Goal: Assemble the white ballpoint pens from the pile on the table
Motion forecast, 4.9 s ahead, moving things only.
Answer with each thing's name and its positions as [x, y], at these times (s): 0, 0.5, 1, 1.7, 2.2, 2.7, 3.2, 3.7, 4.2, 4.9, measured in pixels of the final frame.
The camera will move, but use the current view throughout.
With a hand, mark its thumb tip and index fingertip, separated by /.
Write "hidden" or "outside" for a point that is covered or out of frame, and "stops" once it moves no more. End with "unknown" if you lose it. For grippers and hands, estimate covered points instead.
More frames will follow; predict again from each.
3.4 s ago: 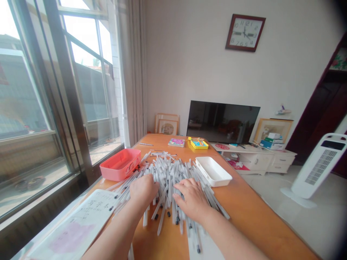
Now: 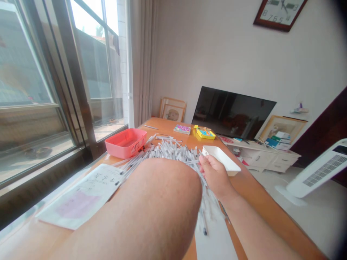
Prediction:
translucent white ballpoint pen: [194, 162] [195, 160] [196, 157] [187, 153] [186, 155] [186, 155] [185, 155] [183, 155] [164, 145] [167, 132]
right hand: [202, 157]/[201, 167] [201, 158]/[200, 168] [207, 153]/[204, 162] [200, 155]/[194, 166] [196, 161]/[193, 166] [195, 160]/[194, 166] [196, 159]/[193, 169] [194, 160]/[192, 169] [194, 166]/[192, 165] [198, 160]/[194, 157]

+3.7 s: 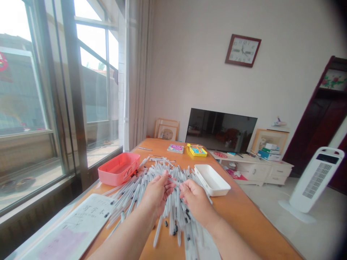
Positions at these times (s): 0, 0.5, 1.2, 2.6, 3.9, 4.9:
translucent white ballpoint pen: [172, 180] [155, 171] [156, 161] [178, 185] hidden hidden
left hand: [169, 172]/[170, 177] [165, 171]/[166, 177] [165, 161]/[167, 158] [170, 172]/[173, 172] [165, 181]/[162, 186] [168, 198]/[172, 186]
right hand: [182, 184]/[181, 193] [184, 190]/[183, 189] [186, 184]/[184, 180] [182, 184]/[177, 192] [192, 183]/[188, 185] [193, 191]/[197, 195]

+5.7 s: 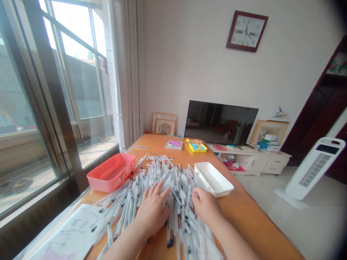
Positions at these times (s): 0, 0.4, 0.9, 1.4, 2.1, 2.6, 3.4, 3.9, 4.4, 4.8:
left hand: [162, 209]/[171, 190] [169, 200]/[175, 189] [167, 193]/[171, 188] [170, 193]/[173, 190] [161, 179]/[163, 180] [164, 181]/[169, 184] [160, 179]/[160, 179] [173, 187]/[177, 191] [163, 180]/[164, 181] [169, 183]/[170, 186]
right hand: [195, 194]/[194, 198] [196, 194]/[194, 199] [201, 198]/[201, 201] [204, 188]/[205, 193] [180, 194]/[179, 205] [176, 196]/[172, 212] [180, 198]/[180, 208] [178, 196]/[176, 204] [184, 191]/[179, 203] [183, 191]/[179, 202]

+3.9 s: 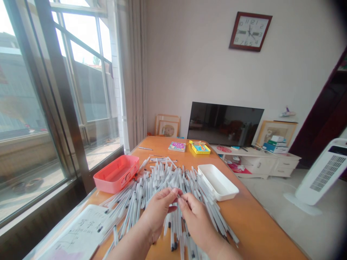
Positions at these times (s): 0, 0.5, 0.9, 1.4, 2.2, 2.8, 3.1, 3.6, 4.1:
translucent white ballpoint pen: [179, 195] [175, 193] [174, 192] [174, 193] [173, 192] [173, 192] [170, 194] [163, 189] [143, 178]
left hand: [177, 189]/[181, 194] [167, 183]/[168, 183] [173, 186]/[173, 188] [172, 185]/[173, 190] [171, 185]/[171, 194] [171, 186]/[170, 194] [171, 186]/[167, 195] [167, 183]/[164, 193] [152, 176]/[151, 182]
right hand: [182, 199]/[180, 207] [187, 193]/[183, 206] [187, 193]/[183, 204] [185, 196]/[181, 209] [181, 199]/[181, 206] [182, 200]/[180, 207] [182, 205]/[181, 206] [188, 207]/[184, 197] [190, 203]/[191, 208]

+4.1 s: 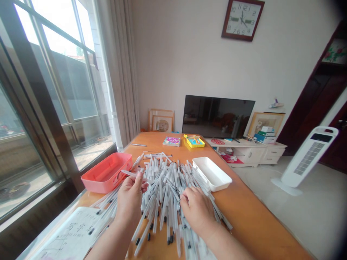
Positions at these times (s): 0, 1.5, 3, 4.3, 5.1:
translucent white ballpoint pen: [134, 176] [180, 181] [172, 186] stops
left hand: [144, 174]/[143, 180] [170, 186]/[171, 185] [168, 186]/[170, 183] [165, 183]/[166, 184] [164, 183]/[166, 184]
right hand: [184, 197]/[185, 201] [192, 187]/[194, 195] [184, 186]/[180, 193] [183, 187]/[180, 194] [181, 188]/[179, 198]

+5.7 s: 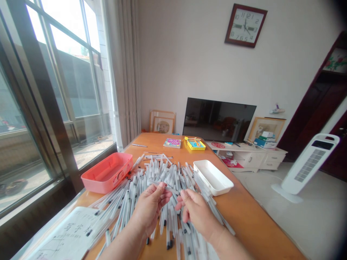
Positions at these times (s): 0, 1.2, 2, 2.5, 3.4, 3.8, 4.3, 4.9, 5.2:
translucent white ballpoint pen: [170, 189] [136, 179] hidden hidden [172, 193] [170, 192] [145, 177] [176, 191] [177, 186]
left hand: [165, 185]/[166, 187] [143, 174]/[142, 180] [168, 190]/[166, 186] [170, 193]/[169, 192] [165, 184]/[170, 184] [166, 183]/[169, 187] [150, 174]/[151, 178] [172, 193]/[175, 186] [173, 193]/[169, 179]
right hand: [183, 191]/[179, 202] [191, 194]/[191, 200] [211, 194]/[211, 198] [203, 196]/[205, 199] [182, 199]/[175, 210] [178, 196]/[173, 210] [181, 200]/[179, 202] [188, 187]/[183, 201] [189, 186]/[186, 199]

